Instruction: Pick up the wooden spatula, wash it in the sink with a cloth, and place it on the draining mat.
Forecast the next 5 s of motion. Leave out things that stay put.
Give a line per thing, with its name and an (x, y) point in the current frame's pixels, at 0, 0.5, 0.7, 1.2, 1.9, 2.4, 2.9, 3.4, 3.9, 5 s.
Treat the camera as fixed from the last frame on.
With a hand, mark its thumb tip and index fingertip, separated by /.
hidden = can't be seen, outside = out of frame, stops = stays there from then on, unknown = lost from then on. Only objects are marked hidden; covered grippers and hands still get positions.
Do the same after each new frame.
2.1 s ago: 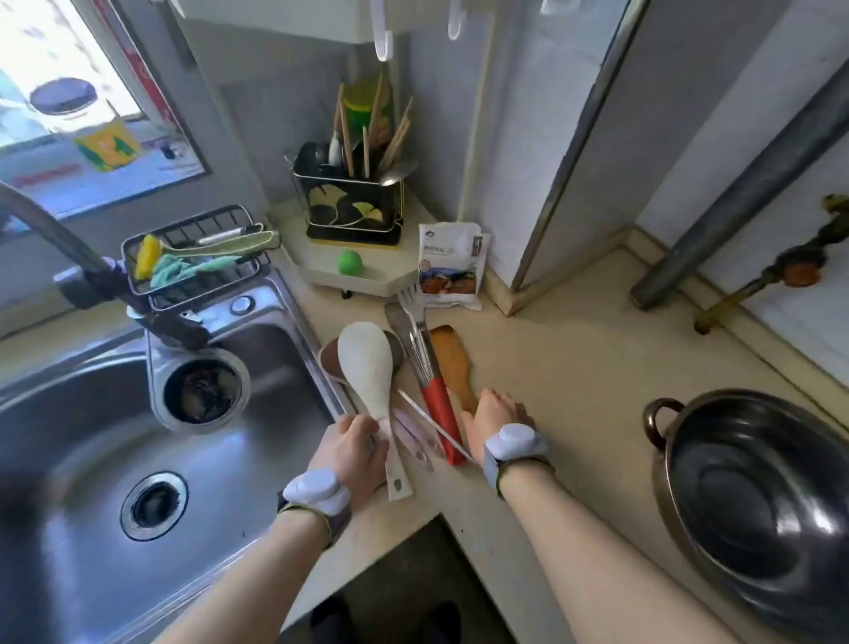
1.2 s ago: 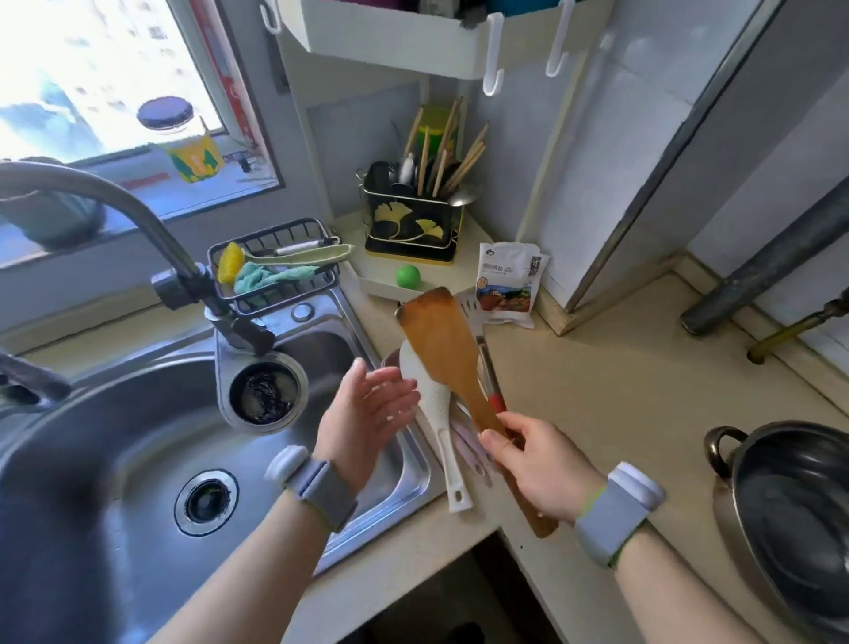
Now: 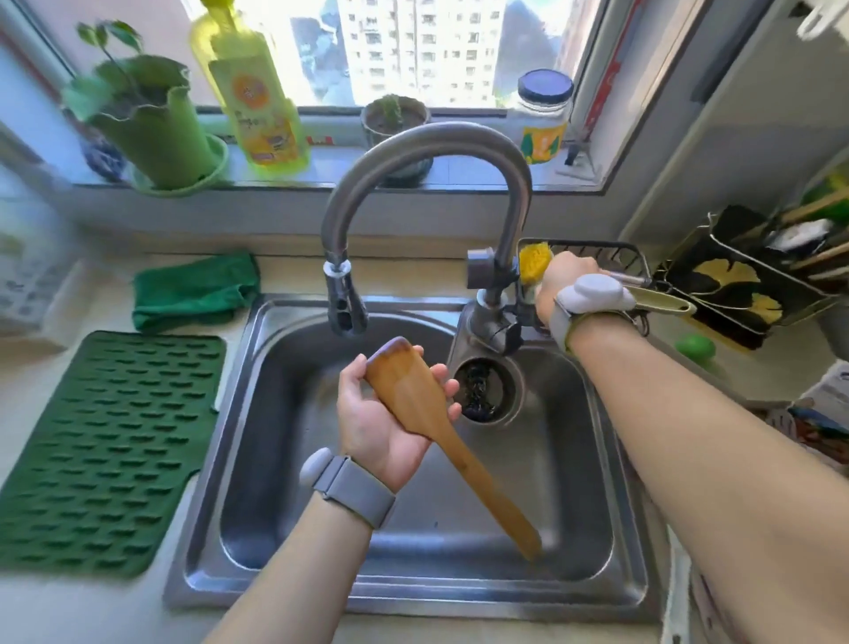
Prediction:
wooden spatula: (446, 440) (395, 376) (377, 377) (347, 378) (382, 429) (398, 463) (429, 462) (462, 462) (353, 425) (315, 418)
light green dishcloth: (503, 348) (416, 419) (393, 397) (367, 400) (397, 388) (380, 369) (338, 382) (315, 369) (426, 412) (336, 396)
left hand: (374, 352)/(430, 353) (385, 358)/(429, 358) (362, 364)/(403, 346) (338, 366)/(379, 351) (353, 379)/(394, 363) (357, 387)/(396, 375) (321, 369)/(372, 362) (309, 369)/(354, 353) (260, 371)/(282, 368) (312, 371)/(342, 369)
right hand: (553, 290)/(558, 286) (426, 398)/(424, 390) (397, 405)/(401, 383) (352, 426)/(358, 393) (407, 423)/(393, 387) (359, 383)/(373, 375) (330, 387)/(349, 382) (303, 377)/(322, 374) (411, 406)/(428, 411) (327, 398)/(339, 388)

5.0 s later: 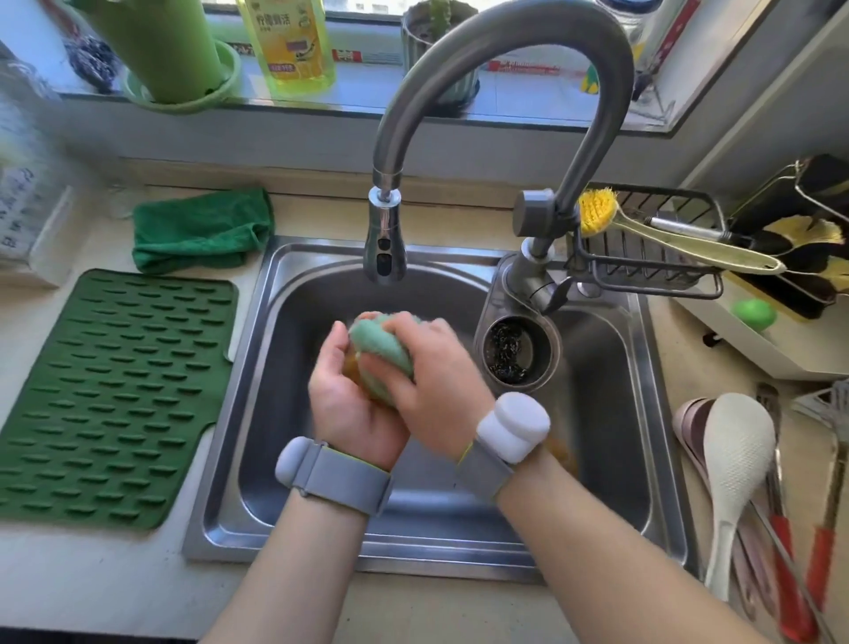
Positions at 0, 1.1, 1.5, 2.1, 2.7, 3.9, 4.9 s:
wooden spatula: (356, 372) (488, 405) (387, 369) (391, 373) (387, 389) (480, 419) (459, 403)
light green dishcloth: (379, 348) (361, 350) (505, 386) (417, 354) (419, 378) (356, 355) (339, 356)
left hand: (350, 319)/(388, 318) (295, 315)/(344, 316) (260, 300)/(294, 302) (314, 303)/(350, 301) (330, 334)/(362, 322) (358, 334)/(396, 316) (324, 335)/(364, 328)
right hand: (372, 350)/(381, 340) (357, 363)/(374, 360) (495, 380)/(507, 384) (396, 364)/(403, 356) (394, 376)/(407, 370) (351, 356)/(366, 353) (329, 372)/(340, 366)

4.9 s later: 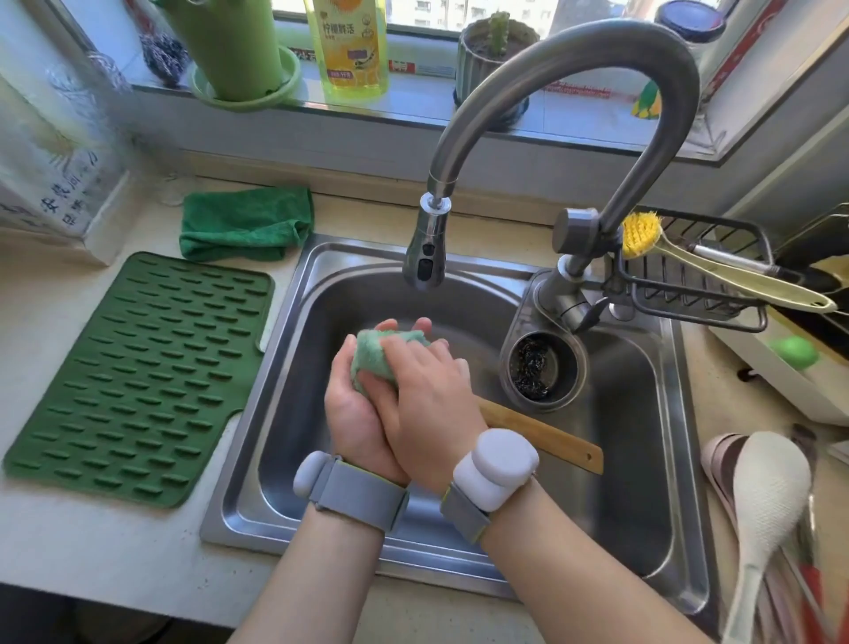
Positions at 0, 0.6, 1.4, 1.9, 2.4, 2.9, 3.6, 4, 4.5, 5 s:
wooden spatula: (491, 413) (428, 393) (404, 359) (520, 418) (512, 417) (419, 374) (426, 379) (418, 389) (382, 377) (559, 513)
light green dishcloth: (377, 355) (465, 391) (435, 359) (414, 359) (397, 349) (449, 378) (460, 390) (445, 397) (410, 362) (383, 356)
left hand: (363, 333)/(403, 330) (329, 329)/(358, 329) (355, 304)/(385, 306) (390, 324)/(429, 326) (401, 326)/(443, 314) (380, 317)/(407, 319) (385, 309)/(422, 307) (380, 329)/(388, 330) (392, 332)/(413, 311) (371, 325)/(427, 321)
right hand: (367, 369)/(376, 365) (470, 390)/(487, 397) (432, 363)/(446, 364) (401, 371)/(409, 366) (393, 359)/(403, 351) (443, 387)/(452, 382) (448, 385)/(458, 391) (455, 428)/(448, 399) (399, 355)/(404, 346) (384, 371)/(388, 355)

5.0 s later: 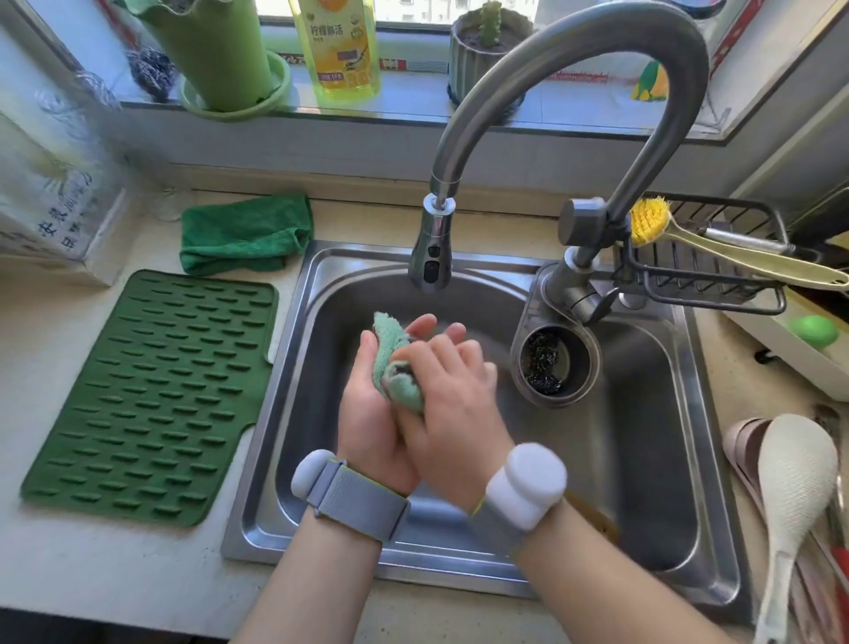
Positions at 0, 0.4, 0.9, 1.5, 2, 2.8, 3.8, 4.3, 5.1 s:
wooden spatula: (586, 514) (407, 399) (493, 431) (405, 392) (425, 396) (398, 412) (493, 457) (415, 409) (396, 386)
light green dishcloth: (395, 364) (411, 338) (379, 373) (432, 378) (451, 399) (429, 396) (379, 404) (441, 402) (427, 416)
left hand: (381, 332)/(438, 325) (374, 331)/(429, 316) (353, 340)/(398, 337) (348, 331)/(364, 335) (342, 328)/(364, 328) (373, 356)/(407, 336) (357, 356)/(393, 346) (314, 340)/(337, 337) (291, 308)/(315, 306)
right hand: (397, 379)/(400, 362) (424, 333)/(433, 328) (374, 367)/(388, 365) (428, 364)/(436, 366) (451, 391)/(458, 388) (410, 370)/(411, 364) (365, 404)/(374, 399) (447, 401)/(458, 402) (438, 389)/(447, 394)

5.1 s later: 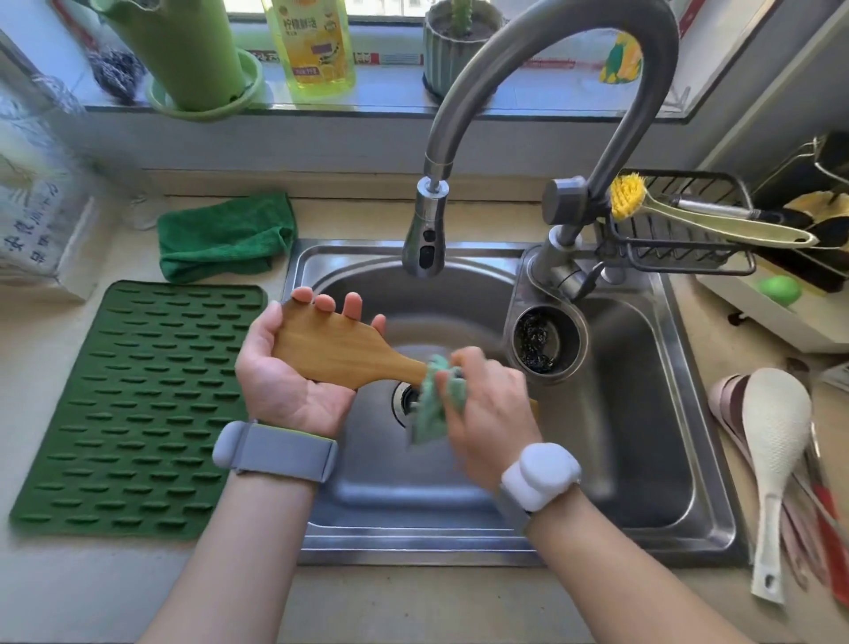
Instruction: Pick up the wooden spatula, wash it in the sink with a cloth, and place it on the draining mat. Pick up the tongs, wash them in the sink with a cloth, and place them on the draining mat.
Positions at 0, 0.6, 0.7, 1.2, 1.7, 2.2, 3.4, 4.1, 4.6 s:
wooden spatula: (405, 369) (368, 375) (336, 378) (190, 400) (186, 407) hidden hidden (200, 402) (200, 402)
light green dishcloth: (436, 397) (457, 416) (448, 416) (326, 390) (355, 412) (731, 511) outside (702, 486) (545, 321)
red-handled metal tongs: (823, 486) (823, 486) (823, 486) (823, 486) (823, 486) (823, 486) outside (609, 410) (471, 421)
left hand: (294, 300)/(318, 296) (360, 367)/(370, 369) (328, 368)/(335, 371) (190, 372)/(181, 363) (222, 372)/(207, 378) (646, 444)/(639, 463) (787, 488)/(770, 463) (692, 419)/(667, 396) (501, 459)/(512, 407)
right hand: (445, 369)/(453, 374) (448, 400)/(461, 392) (438, 379)/(449, 377) (330, 341)/(330, 362) (366, 378)/(366, 378) (764, 469)/(759, 483) outside (679, 462)/(672, 443) (540, 326)/(534, 306)

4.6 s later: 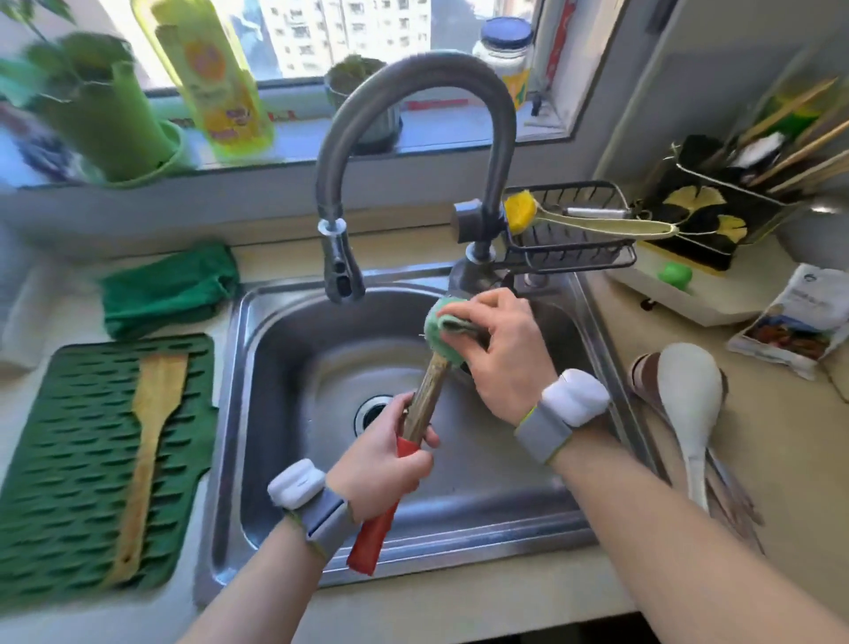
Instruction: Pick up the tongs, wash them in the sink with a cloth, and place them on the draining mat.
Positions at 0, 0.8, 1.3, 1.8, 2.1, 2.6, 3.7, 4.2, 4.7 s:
light green dishcloth: (447, 329) (375, 410) (415, 386) (458, 338) (459, 372) (505, 326) (433, 391) (460, 409) (463, 359)
red-handled metal tongs: (413, 432) (373, 427) (389, 435) (413, 437) (420, 437) (436, 439) (433, 428) (425, 429) (442, 443)
left hand: (427, 460)/(436, 412) (393, 446)/(405, 422) (403, 455)/(417, 427) (421, 460)/(433, 419) (428, 461)/(432, 428) (445, 463)/(442, 446) (441, 466)/(440, 446) (439, 449)/(427, 438) (471, 464)/(442, 464)
right hand: (443, 335)/(436, 317) (391, 409)/(384, 400) (419, 362)/(412, 352) (460, 341)/(455, 338) (455, 381)/(442, 358) (491, 356)/(484, 323) (446, 418)/(440, 409) (471, 401)/(464, 397) (471, 359)/(442, 352)

